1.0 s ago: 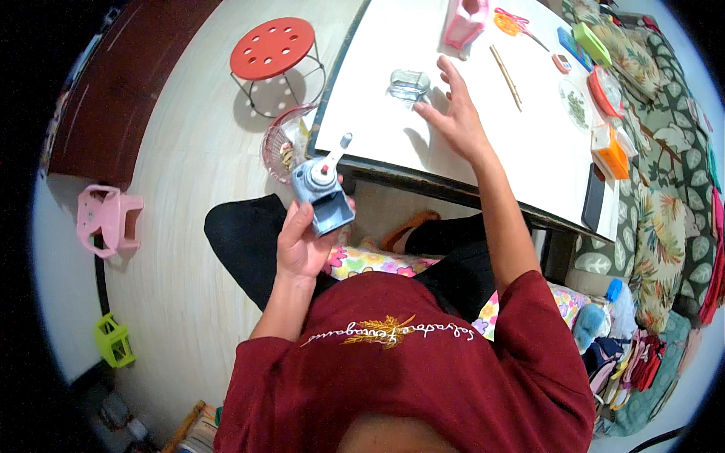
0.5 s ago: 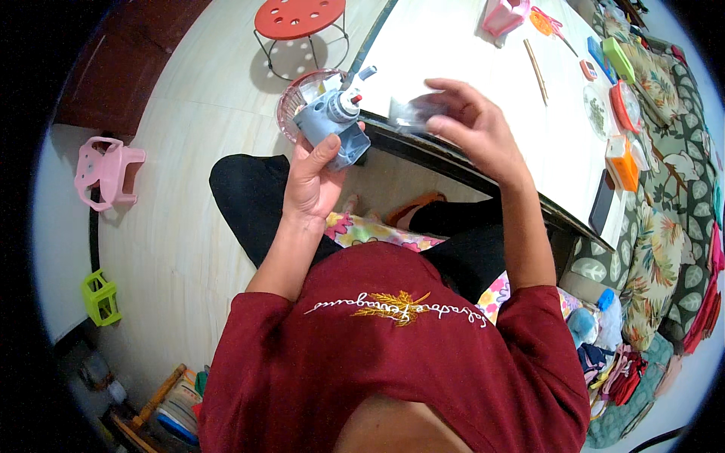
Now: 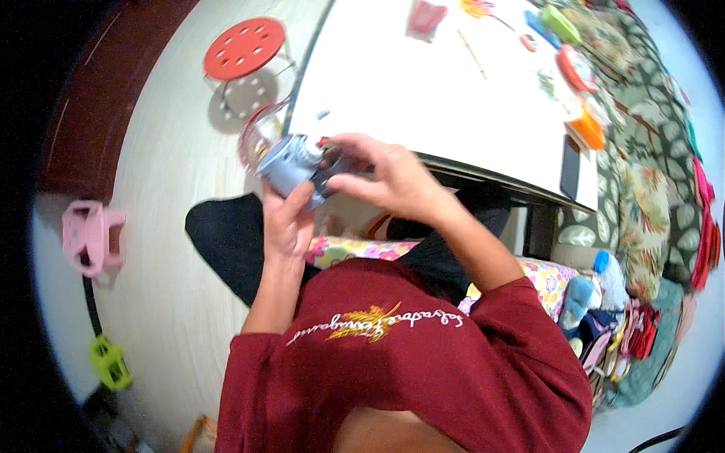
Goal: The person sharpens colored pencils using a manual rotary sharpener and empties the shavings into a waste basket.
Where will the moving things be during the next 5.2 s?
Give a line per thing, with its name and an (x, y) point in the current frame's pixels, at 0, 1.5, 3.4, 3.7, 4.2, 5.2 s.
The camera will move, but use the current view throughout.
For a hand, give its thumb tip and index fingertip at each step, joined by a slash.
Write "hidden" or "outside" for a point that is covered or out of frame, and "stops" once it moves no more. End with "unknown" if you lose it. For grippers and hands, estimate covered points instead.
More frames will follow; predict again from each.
blue rotary pencil sharpener: (292, 166) (342, 102) (402, 200) (402, 209) (404, 202) (390, 180)
wooden pencil: (473, 56) (473, 56) (433, 114) (392, 115) (397, 149) (322, 152)
left hand: (308, 185)/(284, 146) (368, 128)/(332, 83) (390, 236)/(387, 179) (394, 244)/(394, 190) (389, 233)/(389, 184) (403, 208)/(400, 173)
right hand: (335, 188)/(331, 142) (505, 78)/(503, 81) (418, 154)/(408, 146) (402, 187)/(403, 175) (387, 144)/(398, 129) (428, 193)/(434, 183)

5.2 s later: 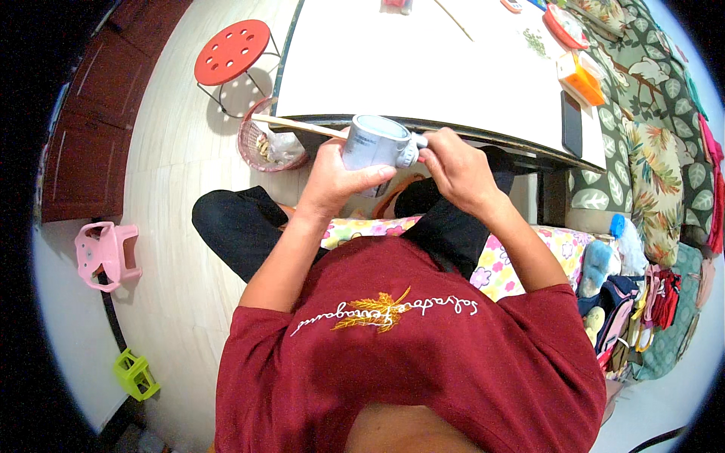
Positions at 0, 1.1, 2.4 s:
blue rotary pencil sharpener: (377, 147) (459, 218) (453, 215)
wooden pencil: (301, 126) (447, 163) (459, 160)
left hand: (389, 171)/(385, 139) (462, 237)/(459, 225) (458, 229)/(453, 221)
right hand: (419, 157)/(424, 146) (474, 232)/(466, 241) (452, 238)/(439, 246)

